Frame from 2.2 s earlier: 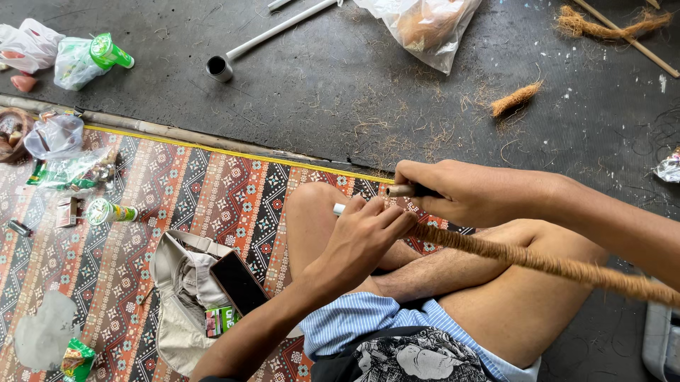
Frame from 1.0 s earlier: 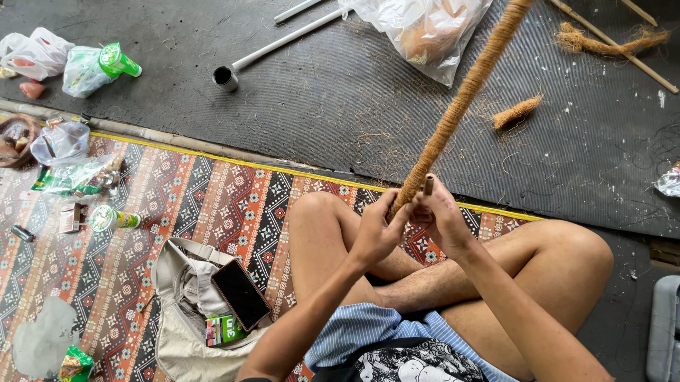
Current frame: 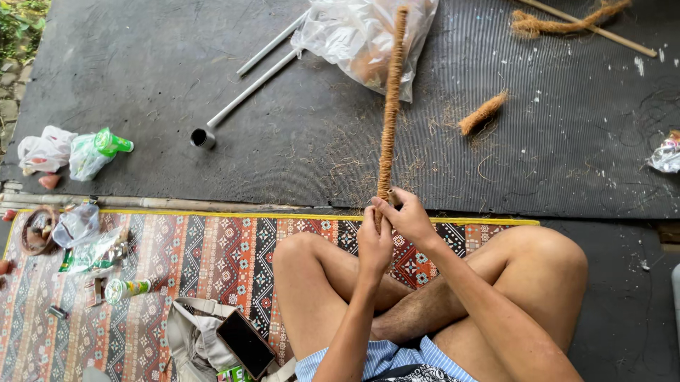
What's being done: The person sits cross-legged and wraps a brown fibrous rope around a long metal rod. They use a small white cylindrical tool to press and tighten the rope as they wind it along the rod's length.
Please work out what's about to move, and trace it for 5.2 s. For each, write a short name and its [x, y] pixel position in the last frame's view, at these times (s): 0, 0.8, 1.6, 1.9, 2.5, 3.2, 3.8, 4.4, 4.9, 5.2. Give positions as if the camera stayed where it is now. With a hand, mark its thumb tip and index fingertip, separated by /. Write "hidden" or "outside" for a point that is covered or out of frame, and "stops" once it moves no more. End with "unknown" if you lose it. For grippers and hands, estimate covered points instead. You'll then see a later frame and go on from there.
rod wrapped in brown coconut fiber: [391, 111] [391, 140] [402, 132] [403, 138] [388, 138] [383, 135] [405, 128] [385, 152] [369, 137] [353, 167]
small cardboard spool of black thread: [392, 198] [402, 200] [399, 198] [405, 203] [400, 205] [393, 198] [394, 200] [388, 216] [380, 214] [379, 231]
left hand: [385, 213]/[384, 211] [368, 229]/[404, 245] [383, 223]/[385, 227] [373, 222]/[396, 227] [376, 235]/[392, 251] [378, 227]/[394, 229] [382, 229]/[387, 231] [356, 228]/[382, 239] [372, 230]/[368, 228] [377, 235]/[374, 226]
right hand: [374, 201]/[376, 205] [390, 206]/[388, 215] [393, 200]/[376, 205] [391, 209]/[381, 214] [390, 211]/[373, 216] [386, 202]/[368, 203] [383, 204]/[374, 207] [375, 223]/[375, 230] [368, 221]/[373, 220] [372, 236]/[370, 228]

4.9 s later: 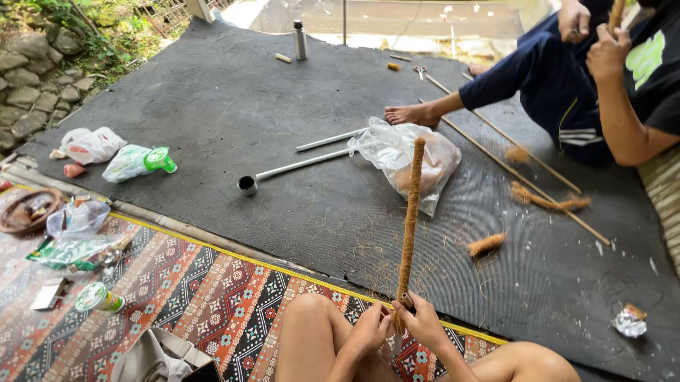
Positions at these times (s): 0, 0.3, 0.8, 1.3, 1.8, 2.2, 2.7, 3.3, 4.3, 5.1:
rod wrapped in brown coconut fiber: [410, 231] [388, 252] [374, 250] [370, 238] [379, 263] [384, 287] [425, 341] [380, 249] [405, 193] [417, 199]
small cardboard spool of black thread: [407, 300] [399, 317] [418, 311] [419, 290] [405, 306] [402, 315] hidden hidden [416, 221] [405, 262]
left hand: [389, 315]/[385, 312] [391, 323]/[389, 313] [385, 364]/[383, 354] outside outside outside/[204, 379] [328, 308]/[327, 300] [369, 308]/[378, 307] [402, 260]/[418, 258] [393, 279]/[392, 284]
right hand: [395, 303]/[398, 304] [392, 320]/[391, 312] [406, 318]/[415, 322] [408, 307]/[413, 302] [392, 318]/[398, 320] [388, 324]/[392, 328] [409, 334]/[415, 340] [375, 307]/[378, 316] [404, 235]/[404, 249] [391, 268]/[389, 270]

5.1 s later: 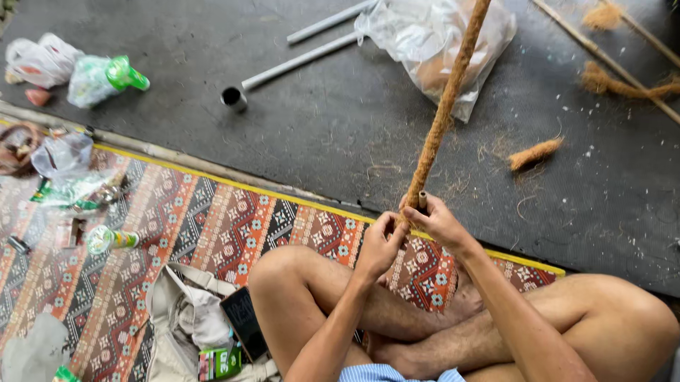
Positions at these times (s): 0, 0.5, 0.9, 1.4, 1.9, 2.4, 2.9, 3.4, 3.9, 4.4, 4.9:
rod wrapped in brown coconut fiber: [444, 111] [435, 137] [415, 156] [408, 150] [406, 155] [412, 159] [407, 156] [425, 156] [445, 140] [432, 157] [425, 167]
small cardboard spool of black thread: [423, 202] [428, 196] [430, 206] [430, 213] [432, 220] [435, 231] [435, 234] [434, 228] [433, 221] [439, 229] [443, 241]
left hand: [407, 225]/[405, 228] [395, 220]/[414, 239] [412, 245]/[449, 250] [413, 251]/[433, 260] [417, 264]/[437, 274] [417, 267]/[464, 269] [424, 273]/[436, 267] [398, 265]/[414, 261] [413, 252]/[414, 250] [392, 256]/[435, 267] [417, 280]/[436, 290]
right hand: [404, 210]/[402, 210] [414, 204]/[408, 206] [425, 220]/[416, 226] [423, 228]/[414, 229] [430, 237]/[420, 240] [431, 253]/[420, 253] [427, 255]/[415, 252] [415, 247]/[410, 244] [414, 242]/[408, 233] [429, 257]/[416, 245] [437, 272]/[421, 262]

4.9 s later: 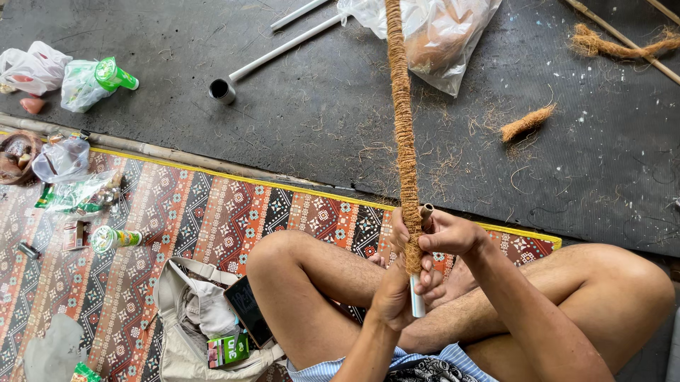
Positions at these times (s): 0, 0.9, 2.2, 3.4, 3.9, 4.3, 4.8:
rod wrapped in brown coconut fiber: [405, 143] [415, 139] [395, 111] [429, 123] [403, 134] [405, 132] [405, 124]
small cardboard spool of black thread: [426, 215] [422, 215] [400, 190] [413, 190] [412, 199] [408, 206] [408, 203]
left hand: [406, 256]/[425, 265] [382, 247]/[408, 254] [387, 210]/[394, 217] [375, 209]/[395, 214] [381, 224]/[410, 251] [387, 226]/[403, 235] [393, 234]/[402, 230]
right hand: [421, 245]/[407, 238] [403, 241]/[398, 230] [407, 184]/[393, 193] [397, 196]/[397, 191] [403, 212]/[394, 207] [396, 218]/[388, 210] [396, 214]/[389, 206]

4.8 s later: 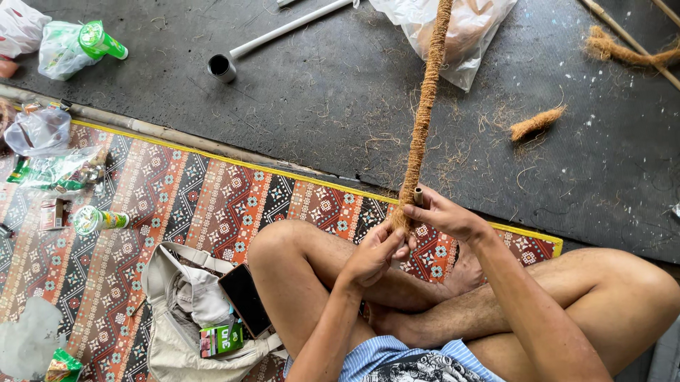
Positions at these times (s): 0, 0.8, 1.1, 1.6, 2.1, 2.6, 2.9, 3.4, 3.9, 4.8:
rod wrapped in brown coconut fiber: [423, 115] [433, 110] [436, 102] [432, 107] [417, 110] [407, 102] [412, 103] [406, 115] [396, 132] [393, 137]
small cardboard spool of black thread: [419, 197] [420, 180] [416, 180] [416, 179] [416, 174] [407, 167] [407, 168] [406, 172] [399, 179] [396, 182]
left hand: [402, 229]/[411, 225] [397, 204]/[397, 197] [396, 206]/[395, 199] [396, 206]/[398, 197] [382, 197]/[411, 220] [391, 196]/[395, 209] [395, 197]/[402, 206] [394, 200]/[400, 211] [395, 204]/[401, 215] [394, 204]/[397, 219]
right hand: [406, 208]/[398, 199] [411, 181]/[397, 186] [407, 182]/[396, 188] [396, 182]/[395, 185] [400, 182]/[395, 187] [396, 167]/[388, 177] [398, 165]/[385, 180] [396, 167]/[385, 185] [389, 176]/[380, 196] [388, 177]/[376, 195]

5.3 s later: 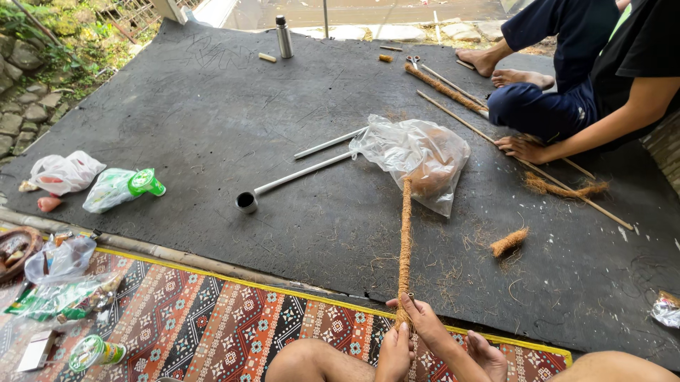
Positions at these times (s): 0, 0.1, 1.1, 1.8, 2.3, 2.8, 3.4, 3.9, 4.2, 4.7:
rod wrapped in brown coconut fiber: [405, 258] [407, 257] [424, 239] [418, 246] [415, 259] [409, 250] [429, 230] [424, 236] [427, 235] [437, 243]
small cardboard spool of black thread: [411, 300] [412, 298] [419, 297] [420, 300] [425, 301] [416, 300] [426, 297] stops
left hand: [403, 323]/[411, 335] [404, 322]/[410, 334] [405, 321]/[403, 320] [397, 319]/[408, 328] [399, 323]/[433, 347] [399, 319]/[415, 337] [408, 319]/[416, 334] [410, 315]/[414, 328] [412, 315]/[411, 323] [414, 318]/[408, 319]
right hand: [403, 295]/[389, 306] [405, 295]/[390, 304] [412, 295]/[397, 302] [409, 301]/[402, 307] [422, 305]/[404, 308] [407, 303]/[394, 305] [423, 296]/[404, 306] [416, 300]/[404, 307] [417, 298]/[409, 305] [410, 303]/[408, 304]

